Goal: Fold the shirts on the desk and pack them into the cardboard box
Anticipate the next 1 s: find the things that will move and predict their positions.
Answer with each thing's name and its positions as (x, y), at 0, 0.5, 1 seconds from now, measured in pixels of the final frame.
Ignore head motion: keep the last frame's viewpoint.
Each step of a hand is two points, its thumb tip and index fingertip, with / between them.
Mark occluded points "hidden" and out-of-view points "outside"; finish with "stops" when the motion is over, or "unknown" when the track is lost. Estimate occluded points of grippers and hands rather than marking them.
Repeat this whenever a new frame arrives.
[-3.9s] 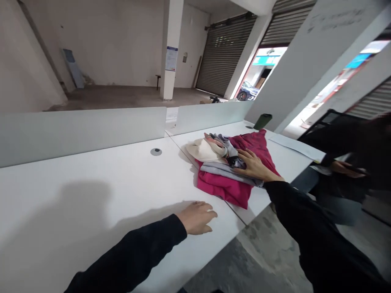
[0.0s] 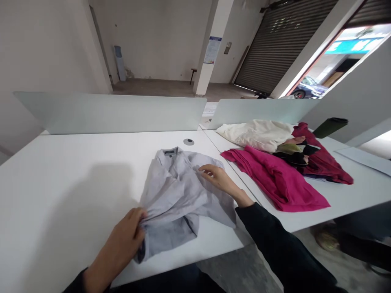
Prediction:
light grey button-up shirt: (180, 199) (170, 215) (167, 217)
left hand: (139, 227)/(147, 223) (124, 242)/(134, 221) (153, 193)/(156, 186)
right hand: (202, 174)/(198, 173) (182, 173)/(169, 164) (175, 174)/(170, 174)

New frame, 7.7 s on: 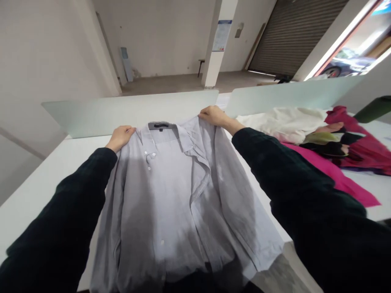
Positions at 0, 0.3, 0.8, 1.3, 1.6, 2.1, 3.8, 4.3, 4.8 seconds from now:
light grey button-up shirt: (174, 203) (172, 204) (168, 199) (165, 192) (169, 194) (175, 204) (167, 205) stops
left hand: (134, 129)/(134, 136) (140, 131)/(139, 137) (140, 131)/(139, 135) (141, 131)/(140, 135) (140, 133)/(137, 130) (131, 208)/(136, 198) unknown
right hand: (200, 115)/(200, 119) (193, 120)/(193, 122) (183, 124)/(184, 125) (183, 124)/(183, 125) (182, 130)/(179, 126) (225, 205)/(221, 191) (206, 198)/(200, 199) (177, 169)/(176, 172) (164, 147)/(161, 149)

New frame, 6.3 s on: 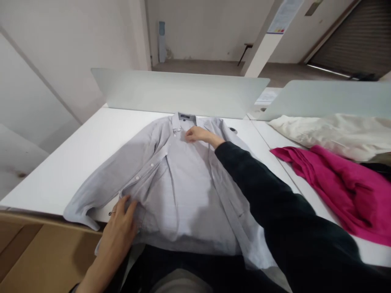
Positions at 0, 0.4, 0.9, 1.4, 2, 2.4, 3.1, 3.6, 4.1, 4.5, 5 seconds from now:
light grey button-up shirt: (183, 183) (180, 184) (180, 184) (182, 177) (185, 174) (185, 178) (189, 178) (190, 180) (194, 177) stops
left hand: (129, 216)/(137, 203) (124, 214)/(129, 205) (125, 206)/(130, 193) (154, 229)/(154, 226) (177, 240)/(188, 229) (179, 241)/(190, 231) (195, 266)/(203, 253) (199, 268)/(204, 255) (179, 214)/(182, 206) (132, 155)/(131, 148) (160, 130)/(158, 128)
right hand: (188, 141)/(187, 142) (177, 129)/(179, 129) (173, 124)/(176, 122) (189, 115)/(186, 115) (188, 125)/(191, 118) (185, 126)/(183, 123) unknown

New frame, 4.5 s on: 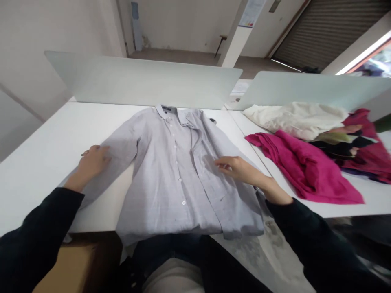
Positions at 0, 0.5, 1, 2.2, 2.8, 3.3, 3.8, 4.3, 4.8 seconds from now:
left hand: (110, 154)/(109, 146) (139, 125)/(137, 122) (184, 118)/(179, 118) (177, 112)/(171, 104) (174, 110)/(172, 107) (172, 113)/(169, 111) (170, 104)/(167, 103) (170, 114)/(165, 105) unknown
right hand: (219, 168)/(213, 167) (221, 211)/(218, 210) (210, 204)/(214, 203) (228, 234)/(220, 235) (236, 250)/(228, 255) (195, 242)/(190, 247) (203, 252)/(195, 255) (195, 239)/(192, 243) (195, 240)/(191, 231)

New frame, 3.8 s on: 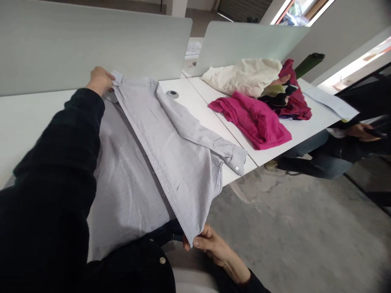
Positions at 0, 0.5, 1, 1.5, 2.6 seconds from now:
light grey button-up shirt: (150, 159) (148, 156) (144, 160) (145, 161) (138, 172)
left hand: (114, 83)/(111, 82) (119, 97)/(109, 87) unknown
right hand: (193, 242)/(186, 245) (184, 227)/(182, 230) (183, 228)/(178, 219) (170, 237)/(160, 222) (178, 263)/(180, 284)

